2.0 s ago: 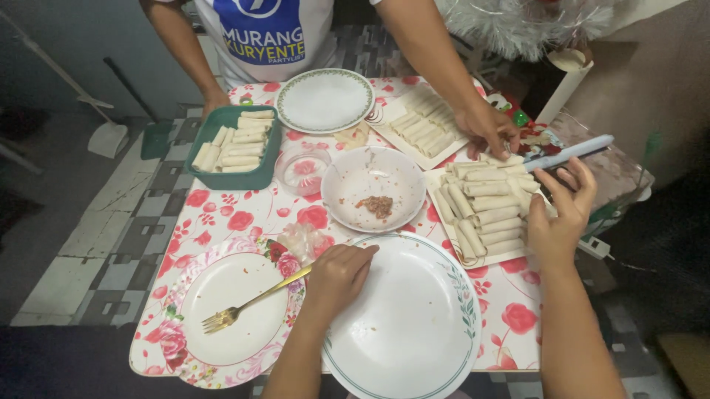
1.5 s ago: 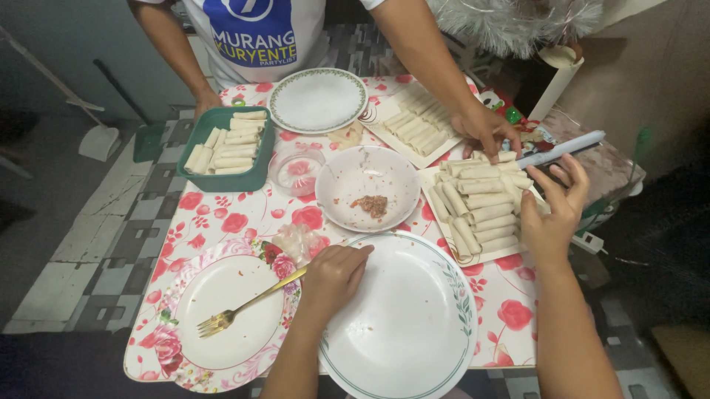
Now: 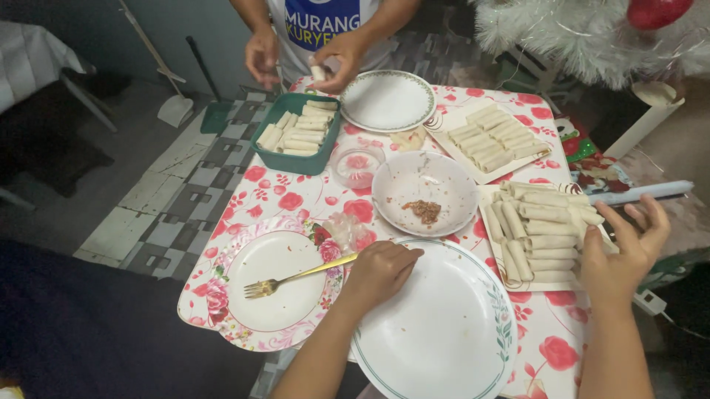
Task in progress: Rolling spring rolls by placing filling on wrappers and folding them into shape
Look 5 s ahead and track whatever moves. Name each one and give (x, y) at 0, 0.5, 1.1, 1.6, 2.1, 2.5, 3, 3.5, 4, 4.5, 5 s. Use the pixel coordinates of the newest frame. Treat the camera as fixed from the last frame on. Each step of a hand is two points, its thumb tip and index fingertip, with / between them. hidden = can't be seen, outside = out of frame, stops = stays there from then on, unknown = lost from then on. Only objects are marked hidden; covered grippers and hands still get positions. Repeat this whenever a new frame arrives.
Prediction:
left hand: (411, 259)/(420, 255) (411, 259)/(420, 256) (412, 260)/(421, 256) (413, 259)/(420, 257) (412, 257)/(419, 256) (411, 260)/(420, 256) (410, 260)/(419, 255) (411, 259)/(420, 255) (411, 259)/(420, 254) (411, 257)/(420, 254) (407, 246)/(423, 238)

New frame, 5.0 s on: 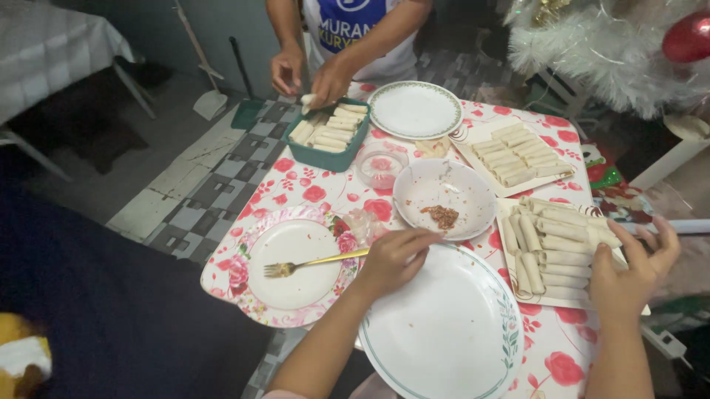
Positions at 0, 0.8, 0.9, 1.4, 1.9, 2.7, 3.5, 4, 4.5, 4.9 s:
wrapped spring roll: hidden hidden hidden (334, 67) (337, 78) (408, 189) (445, 310) (453, 280) (467, 266) (474, 267)
left hand: (424, 246)/(440, 238) (316, 61)/(322, 52) (322, 63)/(321, 44) (329, 74)/(328, 60) (338, 87)/(326, 77) (391, 194)/(384, 180) (449, 324)/(447, 302) (418, 268)/(408, 226) (392, 172)/(383, 176) (460, 294)/(475, 270)
right hand: (611, 243)/(611, 224) (614, 246)/(610, 226) (617, 246)/(612, 226) (618, 250)/(614, 230) (624, 255)/(616, 237) (568, 263)/(577, 243) (457, 327)/(458, 303) (465, 292)/(465, 278) (477, 277)/(480, 259) (479, 278)/(483, 259)

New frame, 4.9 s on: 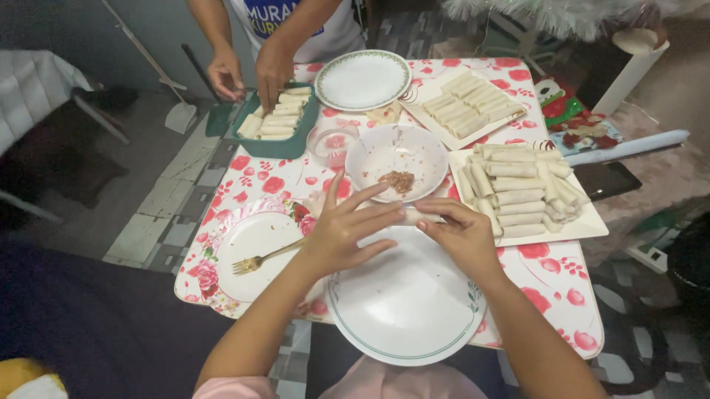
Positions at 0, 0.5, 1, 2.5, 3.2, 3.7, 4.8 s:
wrapped spring roll: (408, 215) (411, 221) (410, 229) (406, 231) (407, 237) (408, 240) (403, 250)
left hand: (397, 242)/(404, 218) (395, 233)/(404, 231) (399, 237)/(410, 234) (384, 241)/(379, 233) (391, 242)/(385, 236) (379, 238)/(381, 240) (378, 256)/(372, 255)
right hand: (417, 225)/(419, 207) (414, 231)/(415, 212) (408, 245)/(409, 218) (408, 237)/(407, 222) (406, 246)/(408, 231) stops

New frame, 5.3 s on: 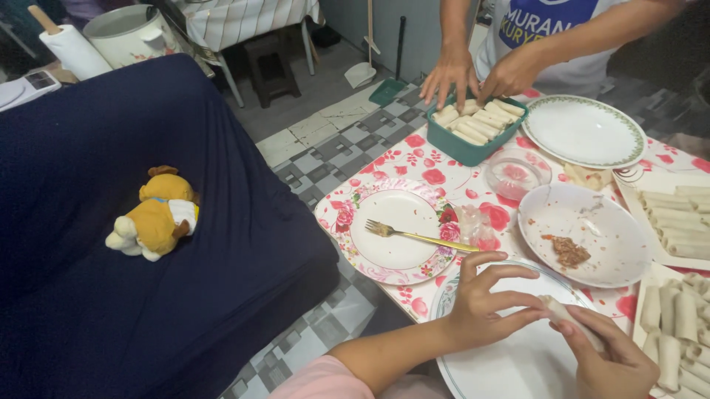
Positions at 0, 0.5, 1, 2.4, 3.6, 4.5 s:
left hand: (547, 308)/(542, 305) (551, 312)/(544, 303) (547, 308)/(543, 305) (538, 301)/(541, 277) (548, 320)/(554, 298) (552, 335)/(545, 316)

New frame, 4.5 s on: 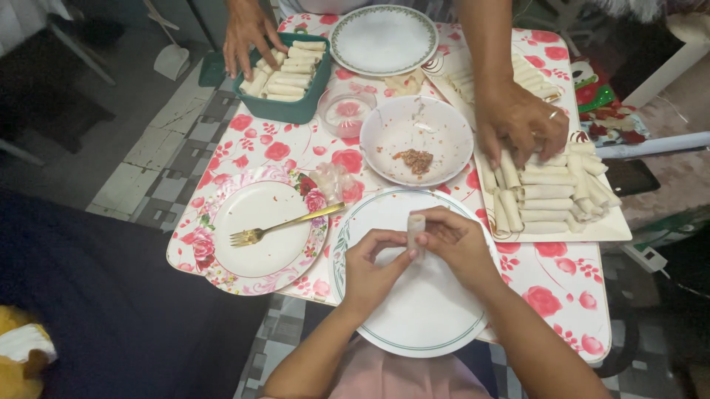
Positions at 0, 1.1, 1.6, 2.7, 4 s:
wrapped spring roll: (416, 236) (410, 251) (409, 236) (408, 237) (405, 242)
left hand: (415, 252)/(403, 240) (396, 252)/(394, 238) (389, 243)/(387, 229) (394, 247)/(390, 233) (405, 251)/(402, 235)
right hand: (417, 238)/(416, 214) (417, 258)/(401, 225) (405, 254)/(404, 220) (410, 252)/(409, 226) (409, 255)/(408, 228)

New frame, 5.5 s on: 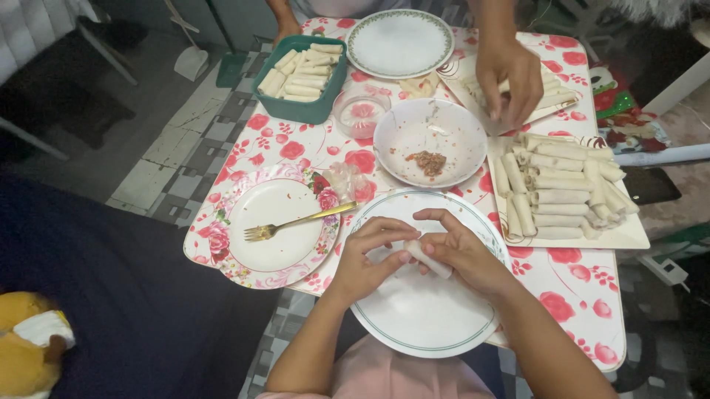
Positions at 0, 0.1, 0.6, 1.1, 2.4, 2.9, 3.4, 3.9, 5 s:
wrapped spring roll: (428, 258) (428, 261) (418, 242) (420, 238) (419, 240) (438, 220) (440, 225) (440, 221) (445, 219)
left hand: (412, 255)/(417, 236) (415, 256)/(419, 240) (398, 233)/(400, 224) (382, 234)/(388, 205) (398, 238)/(392, 213) (347, 132)/(347, 130) (424, 239)/(429, 221) (412, 228)/(420, 212) (418, 230)/(414, 220)
right hand: (425, 246)/(414, 217) (422, 248)/(411, 218) (417, 253)/(414, 234) (419, 251)/(418, 234) (417, 252)/(416, 236) (434, 231)/(436, 214) (434, 238)/(436, 220) (438, 235)/(443, 219) (439, 234)/(447, 216)

